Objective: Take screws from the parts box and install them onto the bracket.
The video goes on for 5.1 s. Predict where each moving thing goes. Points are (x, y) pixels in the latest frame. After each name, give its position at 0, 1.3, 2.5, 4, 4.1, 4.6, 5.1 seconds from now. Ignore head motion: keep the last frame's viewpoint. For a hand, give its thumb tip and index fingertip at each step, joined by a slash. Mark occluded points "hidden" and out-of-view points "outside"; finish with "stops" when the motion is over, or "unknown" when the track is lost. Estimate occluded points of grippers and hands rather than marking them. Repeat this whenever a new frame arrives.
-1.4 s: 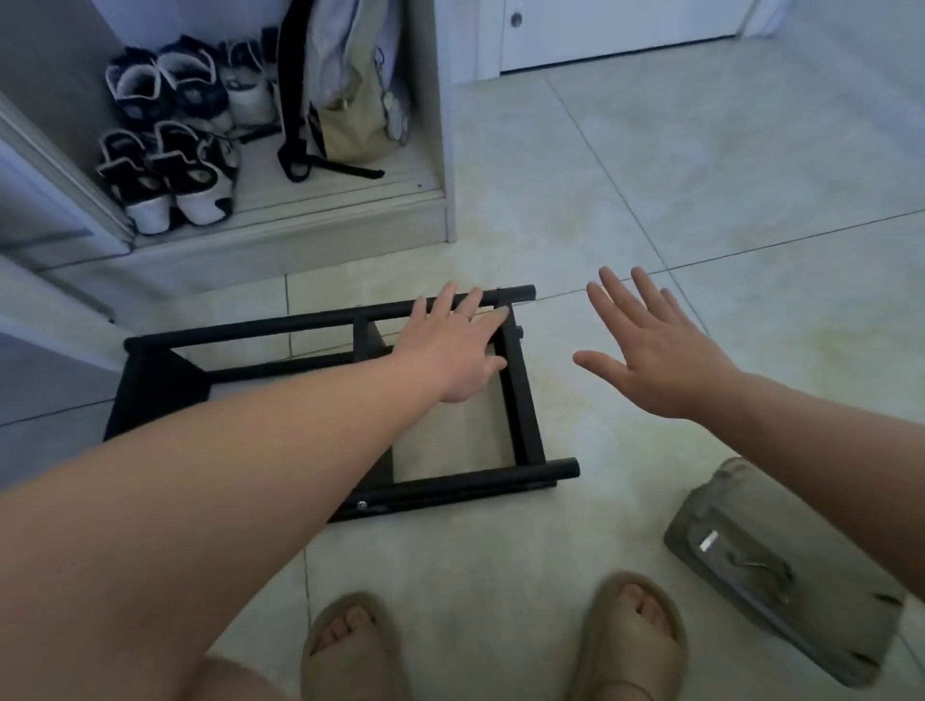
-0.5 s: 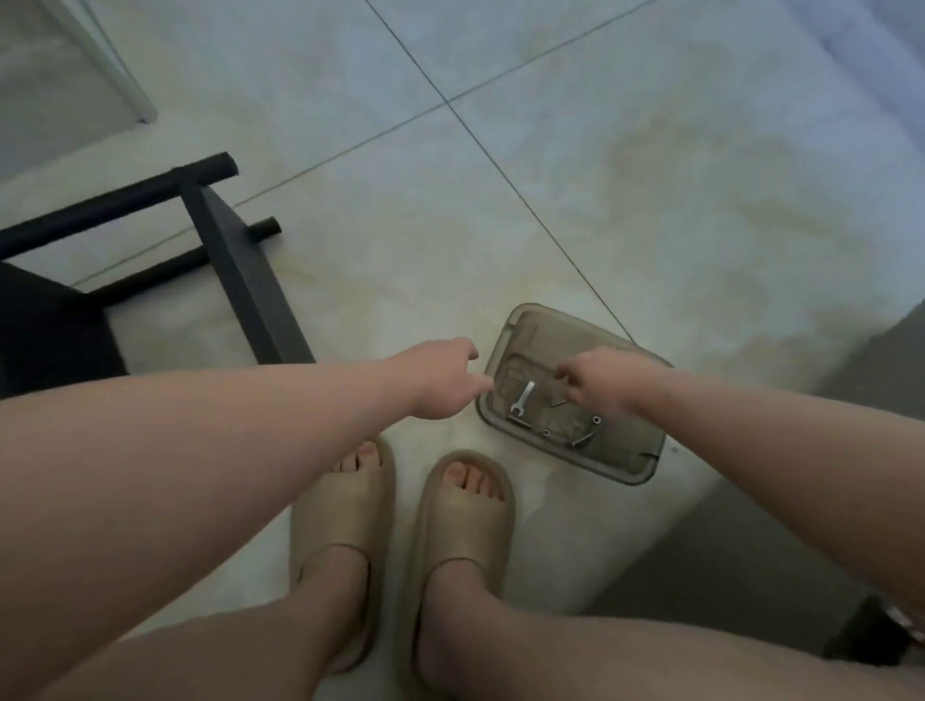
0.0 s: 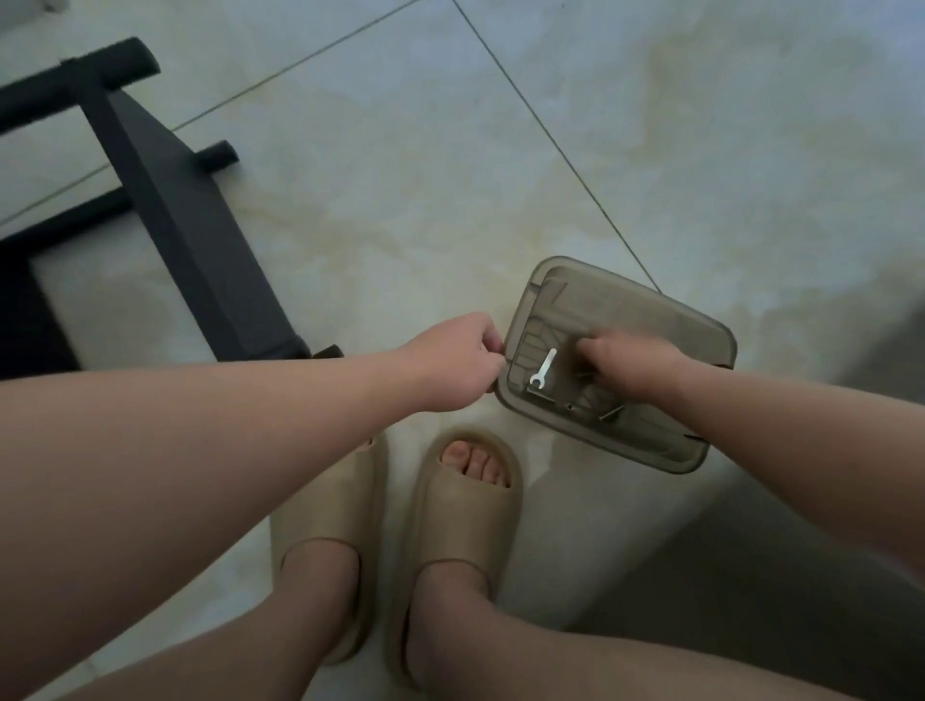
black metal shelf rack: (36, 296) (36, 296) outside (0, 273) stops
left hand: (495, 355)/(496, 359) outside (236, 270)/(233, 312) (188, 248)/(176, 247) (208, 251)/(187, 230) (500, 378)/(495, 314) (509, 365)/(502, 360)
right hand: (602, 368)/(590, 359) (194, 373)/(182, 401) (281, 338)/(253, 341) (270, 351)/(290, 321) (327, 364)/(333, 307) (598, 381)/(588, 328) (578, 406)/(575, 378)

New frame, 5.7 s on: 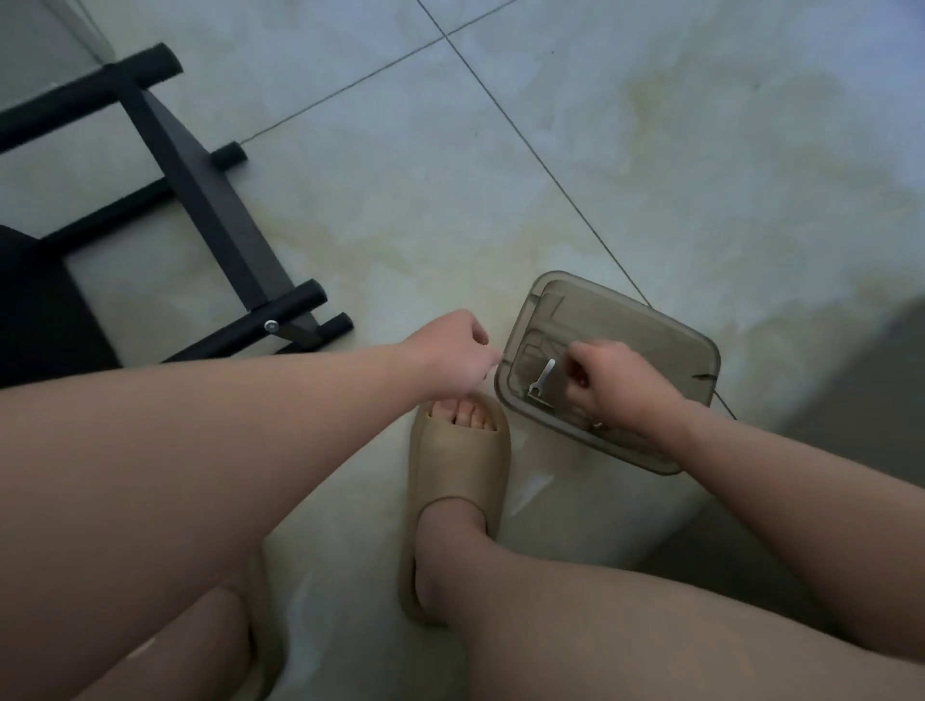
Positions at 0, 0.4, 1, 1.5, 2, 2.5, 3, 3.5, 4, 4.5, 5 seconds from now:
black metal shelf rack: (43, 296) (43, 296) (23, 292) (29, 316) (52, 312) (41, 304) (26, 302) (11, 302) outside stops
silver screw: (272, 328) (270, 327) (267, 325) (279, 372) (291, 405) (280, 393) stops
small metal nut: hidden (411, 249) hidden hidden hidden (259, 355) hidden hidden hidden hidden hidden
left hand: (500, 347)/(489, 353) (350, 212)/(386, 270) (201, 245)/(220, 279) (263, 289)/(237, 327) (289, 322)/(259, 360) (254, 365)/(276, 350) (271, 337)/(280, 345) (293, 373)/(298, 369) (291, 368)/(296, 364) (296, 370)/(300, 368) (298, 369)/(302, 367)
right hand: (570, 384)/(576, 379) (428, 256)/(421, 248) (263, 315)/(276, 288) (274, 370)/(299, 337) (284, 420)/(292, 285) (269, 402)/(236, 247) (275, 401)/(237, 254) stops

